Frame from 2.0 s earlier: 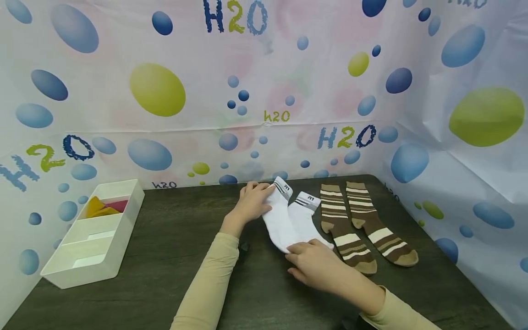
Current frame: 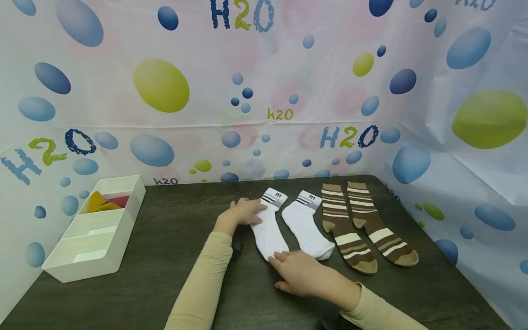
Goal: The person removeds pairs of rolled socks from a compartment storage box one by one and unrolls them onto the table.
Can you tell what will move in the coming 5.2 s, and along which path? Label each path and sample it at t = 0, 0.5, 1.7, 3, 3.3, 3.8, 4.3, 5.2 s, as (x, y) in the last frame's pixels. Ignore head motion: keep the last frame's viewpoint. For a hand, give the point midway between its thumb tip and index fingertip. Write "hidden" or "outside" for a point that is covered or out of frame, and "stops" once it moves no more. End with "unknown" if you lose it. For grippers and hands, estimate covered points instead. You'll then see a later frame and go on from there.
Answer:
left hand: (264, 214) (263, 203) (233, 211) (136, 246) (112, 245) (93, 254) (87, 262) (84, 260)
right hand: (272, 273) (271, 268) (274, 247) (209, 261) (195, 252) (173, 244) (149, 238) (125, 209)

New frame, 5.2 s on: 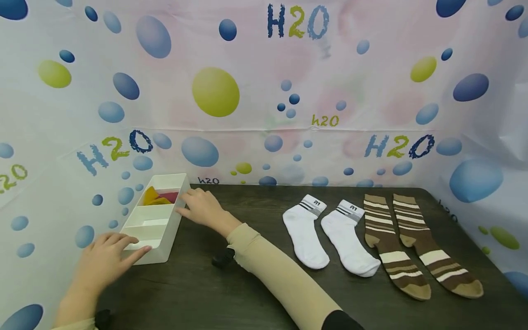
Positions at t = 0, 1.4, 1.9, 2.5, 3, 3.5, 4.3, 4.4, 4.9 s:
right hand: (176, 205) (171, 203) (172, 203) (170, 202) (166, 200) (168, 202) (169, 200) (169, 199) (166, 193)

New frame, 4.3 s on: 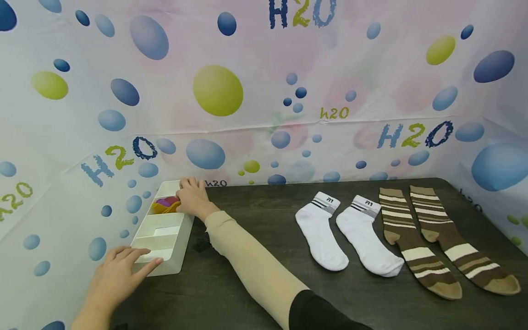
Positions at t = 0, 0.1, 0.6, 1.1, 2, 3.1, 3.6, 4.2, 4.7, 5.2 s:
maroon sock with yellow cuff: (166, 204) (166, 204) (163, 200) (169, 200) (201, 214) (242, 231) (250, 233) (251, 235) (253, 234) (255, 234)
left hand: (153, 258) (153, 258) (153, 258) (153, 259) (152, 258) (144, 256) (145, 248) (200, 234) (243, 240) (251, 250)
right hand: (176, 205) (176, 205) (174, 199) (180, 199) (212, 214) (254, 230) (262, 233) stops

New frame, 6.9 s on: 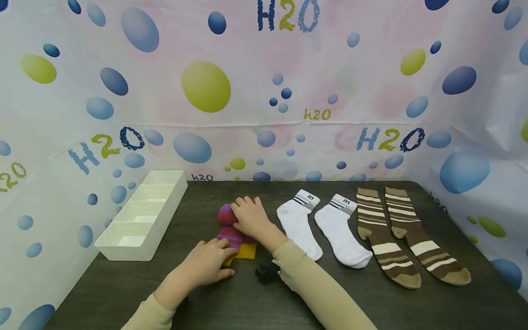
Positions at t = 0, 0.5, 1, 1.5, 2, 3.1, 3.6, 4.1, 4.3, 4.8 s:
maroon sock with yellow cuff: (230, 228) (233, 227) (235, 222) (236, 220) (234, 218) stops
maroon sock with yellow cuff: (247, 246) (250, 235) (251, 229) (251, 226) (247, 227) stops
left hand: (236, 264) (235, 267) (234, 266) (234, 265) (229, 266) (228, 266) (224, 269) (224, 269) (224, 268) (237, 273)
right hand: (231, 217) (235, 209) (240, 201) (242, 194) (243, 195) (249, 188) (259, 183) (252, 186) (248, 193) (248, 196)

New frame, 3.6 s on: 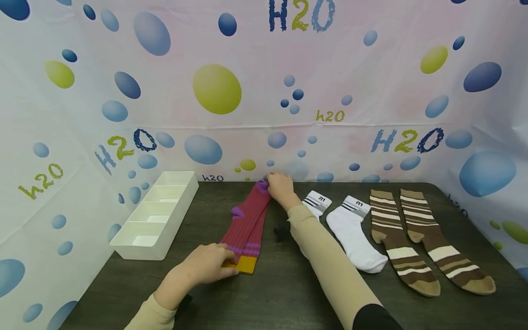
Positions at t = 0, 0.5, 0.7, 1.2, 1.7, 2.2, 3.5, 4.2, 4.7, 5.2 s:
maroon sock with yellow cuff: (247, 218) (247, 219) (246, 218) (247, 216) (239, 216) (233, 214) (240, 221) (249, 226) (257, 230) (262, 231)
maroon sock with yellow cuff: (257, 231) (257, 231) (256, 230) (257, 228) (246, 226) (235, 227) (223, 230) (235, 229) (242, 225) hidden
left hand: (235, 271) (235, 271) (235, 270) (248, 275) (224, 264) (207, 252) unknown
right hand: (269, 184) (262, 187) (258, 194) (259, 197) (259, 199) (262, 207) (266, 248) (264, 273) (256, 287) (247, 292)

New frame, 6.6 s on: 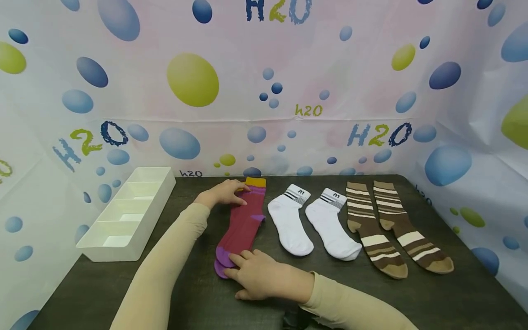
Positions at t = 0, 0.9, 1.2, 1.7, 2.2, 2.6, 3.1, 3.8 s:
maroon sock with yellow cuff: (244, 223) (244, 219) (242, 217) (221, 217) (206, 226) (206, 227) stops
left hand: (248, 197) (248, 189) (243, 184) (225, 183) (208, 194) (204, 202) stops
right hand: (227, 288) (231, 281) (230, 278) (212, 281) (197, 287) (194, 291) (197, 286) (184, 296)

